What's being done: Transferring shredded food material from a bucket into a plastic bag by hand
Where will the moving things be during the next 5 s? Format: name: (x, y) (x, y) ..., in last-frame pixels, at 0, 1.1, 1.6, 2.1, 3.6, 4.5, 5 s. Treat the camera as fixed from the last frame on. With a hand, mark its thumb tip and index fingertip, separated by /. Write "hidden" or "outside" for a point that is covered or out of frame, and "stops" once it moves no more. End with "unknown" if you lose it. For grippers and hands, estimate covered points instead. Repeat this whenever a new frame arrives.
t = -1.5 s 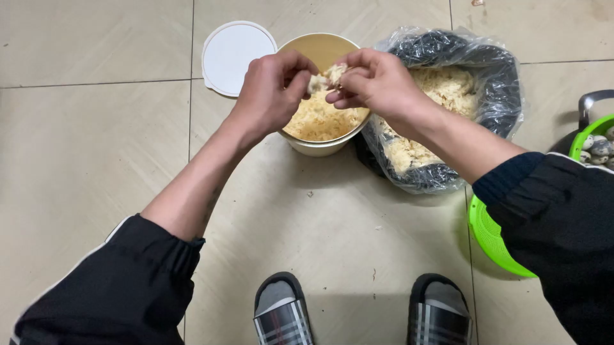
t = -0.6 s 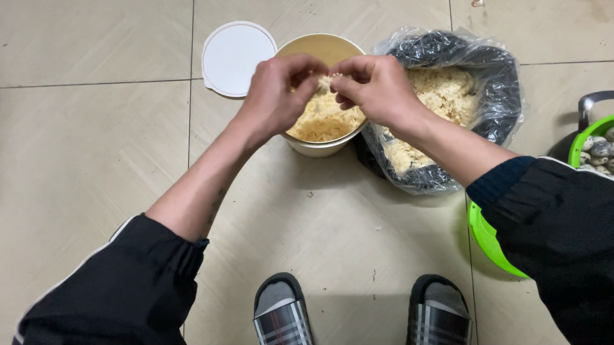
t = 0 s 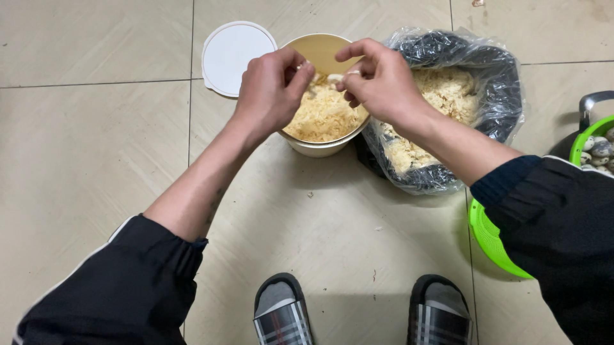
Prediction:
pale clump of shredded food: (333, 80) (332, 71) (328, 70) (324, 65) (326, 78) hidden hidden
left hand: (310, 66)/(304, 78) (308, 80)/(324, 57) (327, 79)/(323, 80) (301, 56)/(300, 67) (293, 60)/(284, 82) (312, 81)/(315, 77) (316, 85)/(322, 82)
right hand: (346, 81)/(337, 60) (338, 71)/(337, 66) (332, 73)/(335, 71) (337, 72)/(336, 71) (339, 83)/(329, 74) (438, 98)/(436, 87) (406, 161)/(400, 154)

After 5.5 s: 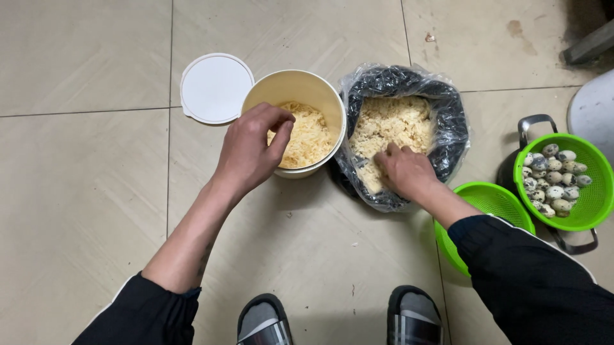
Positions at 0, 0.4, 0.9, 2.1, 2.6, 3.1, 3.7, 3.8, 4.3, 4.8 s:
pale clump of shredded food: hidden (397, 137) (400, 133) (308, 107) (313, 116) (311, 117) (312, 107) (314, 109) (312, 110) (312, 115)
left hand: (289, 126)/(294, 123) (288, 124)/(292, 122) (289, 125)/(292, 121) (283, 106)/(291, 88) (302, 112)/(299, 108) (289, 108)/(288, 108) (280, 107)/(285, 101) (272, 100)/(279, 94) (276, 99)/(282, 105) (285, 105)/(288, 116)
right hand: (385, 182)/(383, 166) (401, 142)/(391, 129) (403, 139)/(398, 118) (309, 109)/(302, 88) (304, 109)/(303, 106) (297, 117)/(296, 109) (312, 109)/(308, 91) (315, 108)/(311, 92) (317, 113)/(308, 93) (300, 112)/(295, 108)

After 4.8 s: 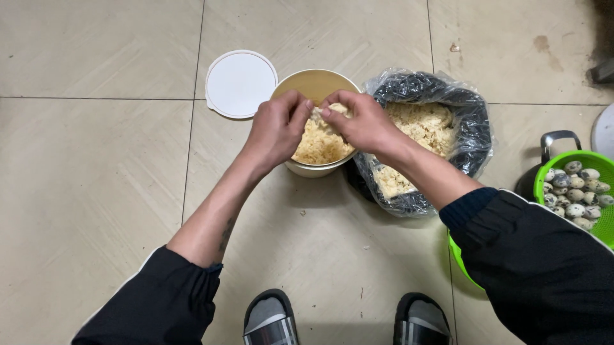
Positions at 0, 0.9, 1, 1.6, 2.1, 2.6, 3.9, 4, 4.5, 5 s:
left hand: (309, 103)/(311, 114) (312, 111)/(312, 107) (317, 115)/(314, 108) (323, 119)/(320, 109) (318, 114)/(317, 112) (312, 105)/(310, 104) (317, 109)/(311, 122) (312, 103)/(308, 119) (319, 110)/(317, 111) (315, 109)/(313, 109)
right hand: (323, 111)/(318, 106) (340, 119)/(335, 97) (337, 110)/(336, 95) (329, 117)/(325, 98) (324, 112)/(321, 104) (330, 115)/(327, 113) (327, 112)/(327, 105) (335, 105)/(335, 103) (335, 105)/(332, 106) (332, 111)/(337, 96)

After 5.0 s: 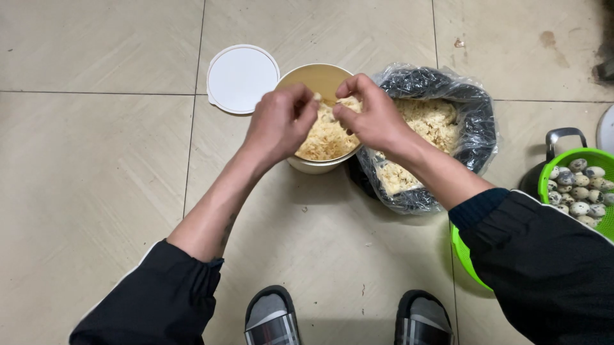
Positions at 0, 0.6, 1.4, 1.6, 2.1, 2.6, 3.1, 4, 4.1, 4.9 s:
pale clump of shredded food: (348, 106) (354, 104) (334, 105) (336, 104) (338, 106) (354, 102) (356, 103) (337, 103) (334, 100) (342, 101)
left hand: (318, 104)/(316, 105) (310, 106)/(310, 116) (324, 122)/(322, 90) (313, 102)/(315, 96) (316, 105)/(318, 96) (313, 100)/(315, 102) (304, 93)/(308, 96) (327, 106)/(328, 91) (315, 93)/(319, 87) (328, 110)/(329, 101)
right hand: (334, 107)/(340, 91) (343, 104)/(340, 94) (344, 117)/(333, 82) (333, 108)/(330, 93) (335, 110)/(330, 94) (341, 102)/(340, 99) (340, 107)/(339, 106) (338, 115)/(327, 87) (337, 107)/(332, 90) (332, 106)/(334, 82)

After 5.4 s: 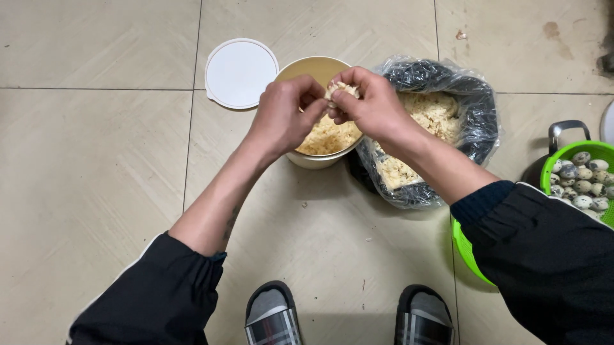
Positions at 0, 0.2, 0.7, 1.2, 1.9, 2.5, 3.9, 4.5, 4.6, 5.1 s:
pale clump of shredded food: (342, 92) (355, 92) (346, 87) (342, 92) (335, 96) (337, 97) (346, 90) (342, 93) (340, 93) (344, 92)
left hand: (324, 102)/(325, 97) (308, 92)/(311, 86) (314, 88)/(318, 87) (310, 89)/(313, 85) (325, 99)/(325, 97) (324, 99)/(322, 98) (309, 78)/(293, 103) (316, 97)/(316, 84) (329, 105)/(324, 97) (318, 91)/(311, 90)
right hand: (334, 91)/(330, 81) (352, 95)/(349, 80) (339, 91)/(338, 84) (341, 94)/(339, 81) (333, 104)/(329, 80) (333, 103)/(334, 85) (345, 93)/(338, 85) (345, 101)/(336, 81) (337, 103)/(333, 78) (343, 96)/(338, 86)

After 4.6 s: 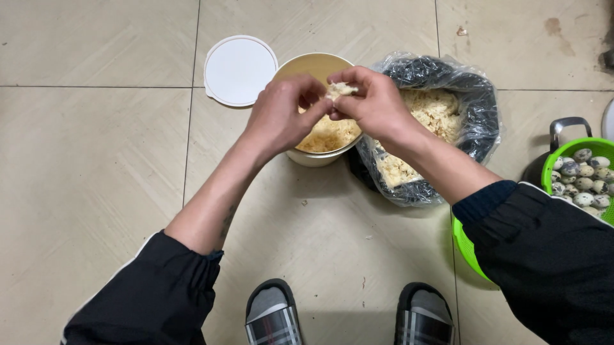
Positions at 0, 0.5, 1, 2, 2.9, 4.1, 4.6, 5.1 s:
left hand: (329, 103)/(324, 95) (318, 89)/(311, 88) (310, 82)/(303, 93) (315, 90)/(311, 94) (306, 79)/(294, 102) (324, 96)/(319, 86) (322, 96)/(323, 98) (326, 98)/(322, 103)
right hand: (337, 101)/(334, 76) (343, 94)/(339, 84) (339, 96)/(337, 86) (341, 96)/(340, 84) (342, 92)/(338, 89) (332, 95)/(333, 89) (327, 94)/(329, 94) (330, 92)/(336, 81)

